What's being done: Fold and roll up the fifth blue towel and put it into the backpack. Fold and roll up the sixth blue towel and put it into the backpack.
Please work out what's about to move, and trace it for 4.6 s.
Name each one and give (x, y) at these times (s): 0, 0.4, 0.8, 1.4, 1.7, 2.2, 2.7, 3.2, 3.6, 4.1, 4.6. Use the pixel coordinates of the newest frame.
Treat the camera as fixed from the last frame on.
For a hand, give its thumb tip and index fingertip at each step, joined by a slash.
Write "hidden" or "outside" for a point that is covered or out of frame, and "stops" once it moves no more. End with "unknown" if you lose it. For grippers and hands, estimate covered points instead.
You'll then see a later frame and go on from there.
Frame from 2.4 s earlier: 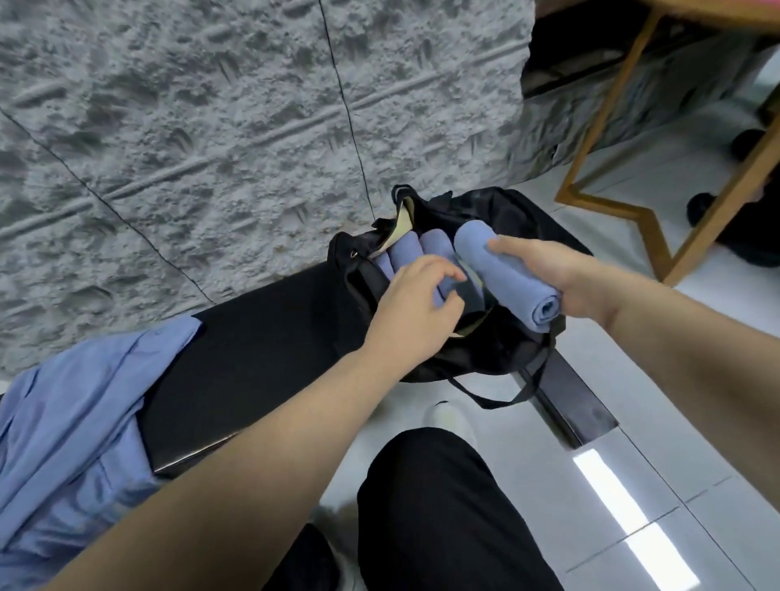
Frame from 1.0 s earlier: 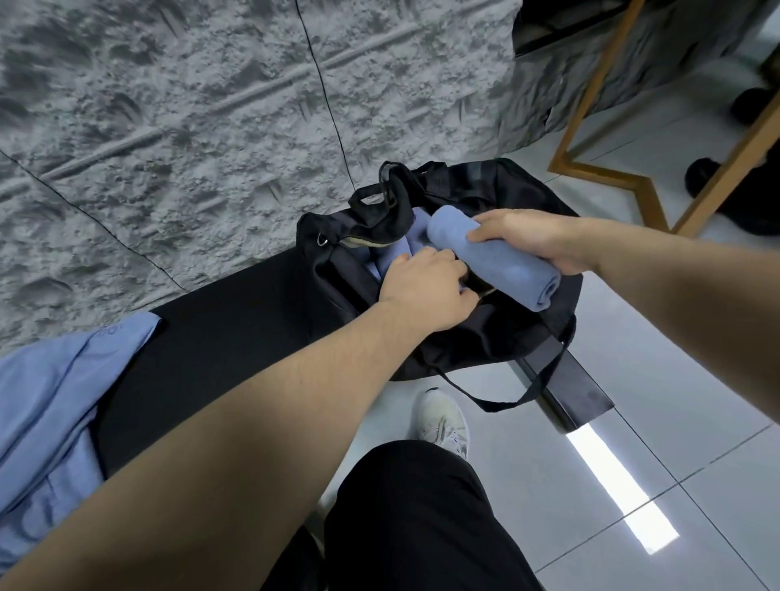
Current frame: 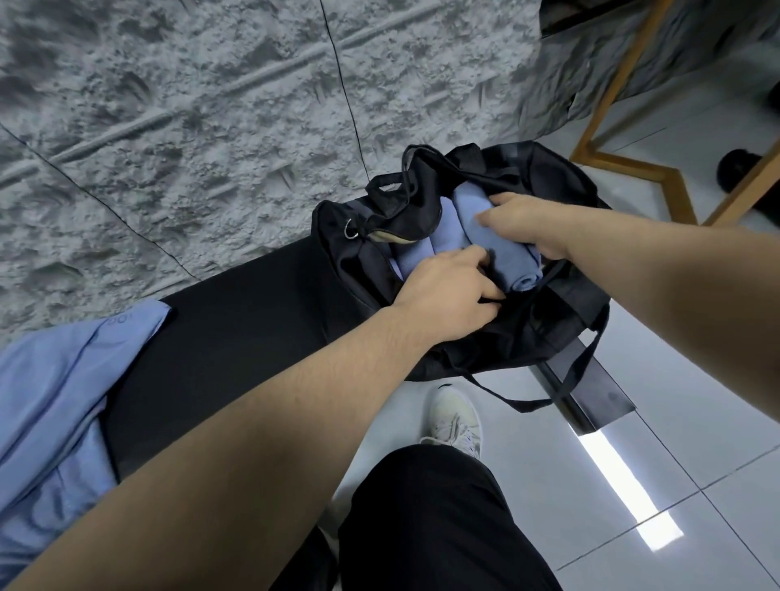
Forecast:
loose blue towel: (58, 384) (58, 384) (58, 384) (58, 384) (58, 384) (58, 384) (58, 384) (58, 384) (55, 406) (75, 408) (89, 406)
left hand: (501, 298)/(511, 296) (500, 304)/(522, 255) (512, 298)/(515, 262) (506, 295)/(519, 261) (503, 291)/(508, 268) (370, 336)/(371, 311) (191, 396)/(194, 380) (75, 430)/(70, 404) (41, 392)/(57, 383) outside (100, 360)/(67, 331)
right hand: (483, 214)/(491, 202) (483, 227)/(502, 244) (518, 246)/(538, 262) (557, 262)/(534, 266) (560, 249)/(535, 261) (381, 301)/(368, 306) (189, 389)/(183, 382) (152, 400)/(141, 400) (137, 412)/(130, 422) (121, 432)/(115, 441) (97, 348)/(94, 387)

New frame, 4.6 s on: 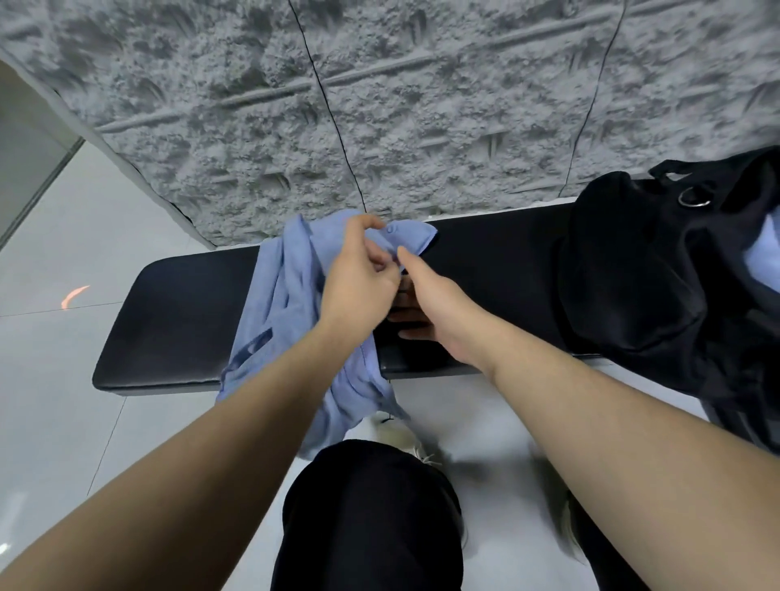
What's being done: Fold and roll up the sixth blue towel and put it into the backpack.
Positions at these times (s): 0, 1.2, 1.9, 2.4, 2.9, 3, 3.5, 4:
loose blue towel: (311, 299) (466, 279) (473, 291) (470, 295) (444, 301) (441, 298) (443, 301) (444, 279)
left hand: (391, 263)/(388, 229) (361, 275)/(363, 249) (351, 254)/(349, 237) (444, 269)/(446, 263) (394, 225)/(402, 238) (401, 247)/(393, 252) (402, 217)/(404, 226) (395, 190)/(398, 182)
right hand: (396, 252)/(375, 284) (515, 223)/(503, 220) (510, 225)/(495, 223) (497, 225)/(477, 243) (516, 232)/(498, 228) (500, 244)/(484, 247) (490, 231)/(484, 237) (523, 216)/(543, 165)

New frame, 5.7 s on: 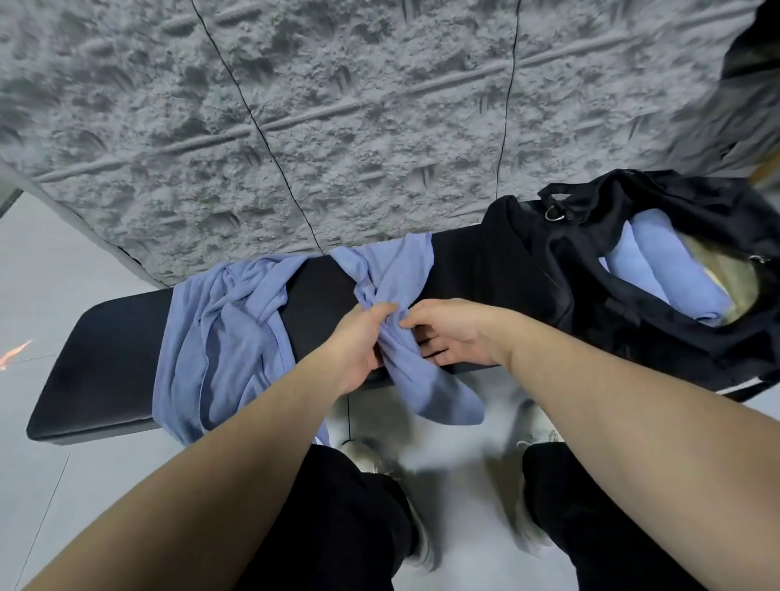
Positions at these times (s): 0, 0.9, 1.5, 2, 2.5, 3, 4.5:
left hand: (391, 302)/(397, 309) (332, 304)/(336, 302) (327, 293)/(326, 264) (353, 328)/(368, 324) (354, 385)/(373, 378) (358, 358)/(370, 370) (364, 329)/(327, 358)
right hand: (401, 325)/(393, 328) (450, 288)/(448, 291) (442, 262)/(445, 248) (441, 300)/(424, 288) (445, 357)/(446, 358) (451, 325)/(431, 331) (470, 325)/(452, 324)

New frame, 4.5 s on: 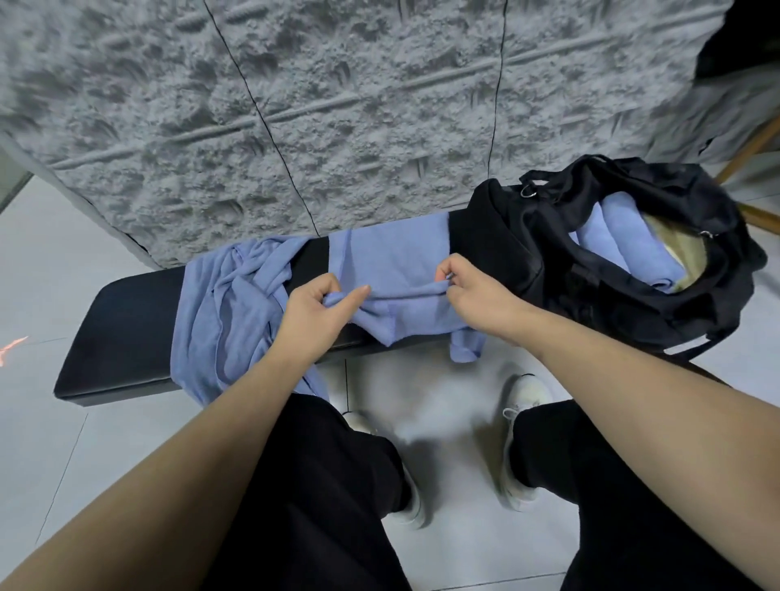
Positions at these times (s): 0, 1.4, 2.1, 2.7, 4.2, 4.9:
loose blue towel: (397, 283) (413, 279) (414, 286) (416, 292) (398, 286) (404, 281)
left hand: (362, 289)/(330, 313) (366, 331)/(357, 329) (388, 351)/(375, 355) (382, 341)/(380, 333) (344, 248)/(335, 255) (362, 222)/(345, 208)
right hand: (454, 287)/(439, 285) (487, 315)/(492, 317) (479, 338)/(489, 328) (467, 328)/(484, 320) (424, 273)/(431, 268) (436, 198)/(436, 195)

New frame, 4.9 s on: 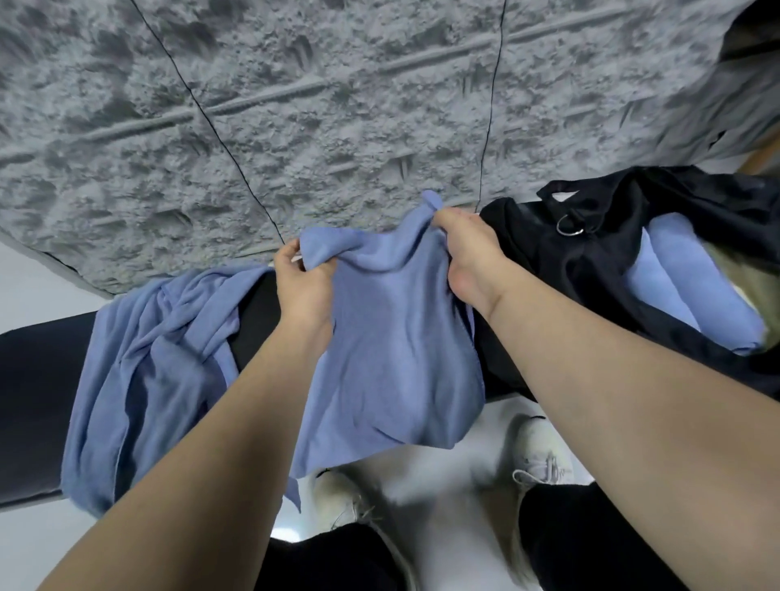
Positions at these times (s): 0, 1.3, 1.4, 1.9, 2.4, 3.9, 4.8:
loose blue towel: (390, 335) (391, 357) (393, 356) (388, 352) (394, 358) (390, 360) (399, 367)
left hand: (330, 256)/(307, 237) (319, 281)/(312, 291) (323, 281)/(315, 293) (304, 269)/(307, 269) (395, 269)/(384, 238) (349, 293)/(347, 272) (378, 282)/(370, 275)
right hand: (430, 223)/(430, 218) (432, 250)/(431, 254) (430, 252)/(435, 249) (407, 241)/(411, 251) (397, 259)/(401, 261) (421, 251)/(408, 250) (383, 269)/(407, 294)

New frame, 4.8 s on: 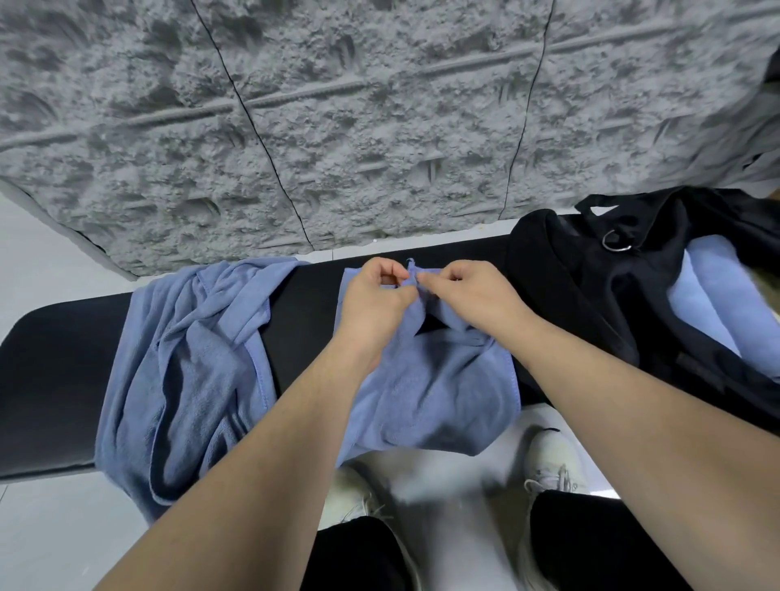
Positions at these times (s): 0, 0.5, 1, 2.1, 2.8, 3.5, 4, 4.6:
loose blue towel: (429, 369) (430, 368) (429, 365) (434, 368) (440, 368) (426, 369) (386, 374) (410, 413)
left hand: (413, 284)/(407, 276) (397, 271)/(387, 263) (400, 310)/(385, 289) (415, 272)/(415, 277) (424, 279)/(425, 280) (358, 265)/(362, 274) (228, 296)/(235, 309) (210, 313)/(219, 313)
right hand: (419, 271)/(441, 298) (445, 273)/(470, 284) (455, 272)/(478, 282) (427, 273)/(455, 284) (441, 264)/(439, 282) (436, 286)/(423, 257) (500, 314)/(487, 308) (608, 252)/(620, 286)

